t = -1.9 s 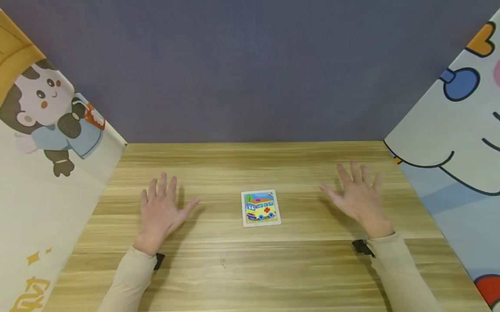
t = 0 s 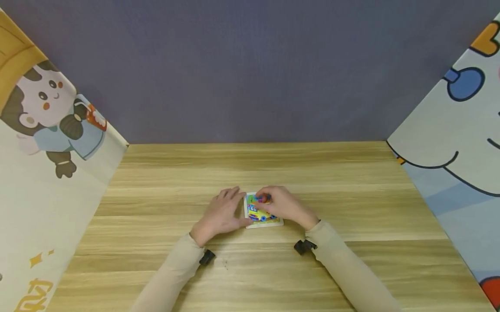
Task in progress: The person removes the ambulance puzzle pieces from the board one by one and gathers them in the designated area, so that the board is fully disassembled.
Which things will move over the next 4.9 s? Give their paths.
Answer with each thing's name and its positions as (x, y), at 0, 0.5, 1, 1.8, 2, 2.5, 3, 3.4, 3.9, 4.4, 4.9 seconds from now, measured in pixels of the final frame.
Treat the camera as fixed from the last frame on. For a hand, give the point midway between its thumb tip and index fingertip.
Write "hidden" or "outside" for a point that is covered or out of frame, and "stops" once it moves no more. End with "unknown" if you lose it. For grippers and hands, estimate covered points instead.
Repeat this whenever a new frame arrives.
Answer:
green tree puzzle piece: (251, 199) (251, 199) (251, 199) (251, 199) (251, 199) (251, 199) (250, 198) (251, 199) (252, 197) (258, 192) (273, 190)
right hand: (256, 204) (253, 204) (255, 205) (253, 203) (252, 203) (253, 204) (254, 201) (253, 200) (255, 198) (262, 194) (277, 191)

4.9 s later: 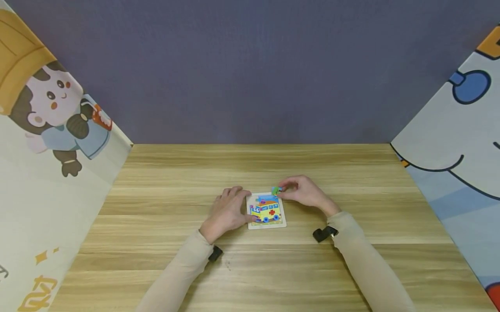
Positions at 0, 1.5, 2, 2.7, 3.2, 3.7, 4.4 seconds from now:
green tree puzzle piece: (277, 191) (319, 183) stops
right hand: (280, 193) (325, 182) (325, 181) (321, 181) (307, 188) (289, 193) (266, 199)

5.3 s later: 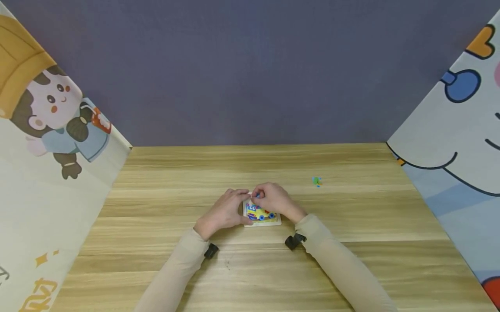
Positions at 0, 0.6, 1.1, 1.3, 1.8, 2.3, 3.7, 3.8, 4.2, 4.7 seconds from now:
blue puzzle piece with red siren: (259, 197) (259, 195) (261, 197) (262, 197) (263, 196) (272, 193) (325, 180) (328, 180) stops
right hand: (253, 201) (254, 199) (258, 200) (259, 198) (260, 198) (271, 195) (326, 180) (330, 180) stops

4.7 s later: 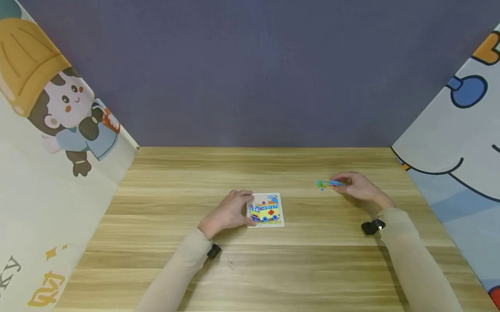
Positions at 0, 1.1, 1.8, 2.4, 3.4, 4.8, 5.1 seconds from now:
blue and orange corner puzzle piece: (273, 199) (273, 199) (273, 199) (273, 199) (273, 199) (285, 192) (292, 192)
right hand: (335, 185) (322, 184) (289, 192) (273, 197) (270, 202) (284, 195) (292, 195)

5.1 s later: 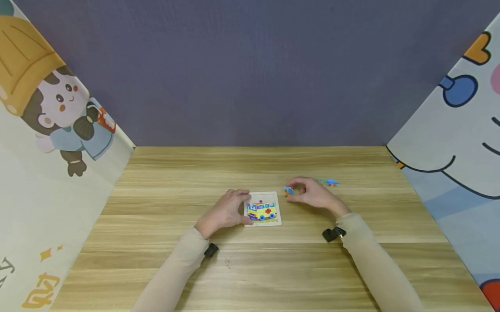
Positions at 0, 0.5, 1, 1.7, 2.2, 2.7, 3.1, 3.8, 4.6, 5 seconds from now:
blue and orange corner puzzle piece: (289, 191) (302, 187) (316, 184) (340, 180) (344, 182) stops
right hand: (288, 194) (303, 191) (319, 186) (343, 181) (345, 182) (346, 182) (344, 181) (325, 184) (302, 191) (291, 196)

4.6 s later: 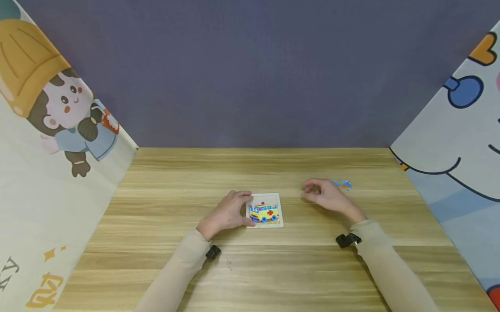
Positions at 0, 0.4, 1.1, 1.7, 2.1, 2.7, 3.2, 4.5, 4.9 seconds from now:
ambulance windshield puzzle piece: (254, 209) (254, 209) (254, 209) (254, 209) (254, 209) (254, 209) (254, 209) (258, 206) (266, 202)
right hand: (305, 192) (294, 197) (278, 201) (260, 210) (258, 212) (258, 213) (258, 210) (262, 205) (272, 201)

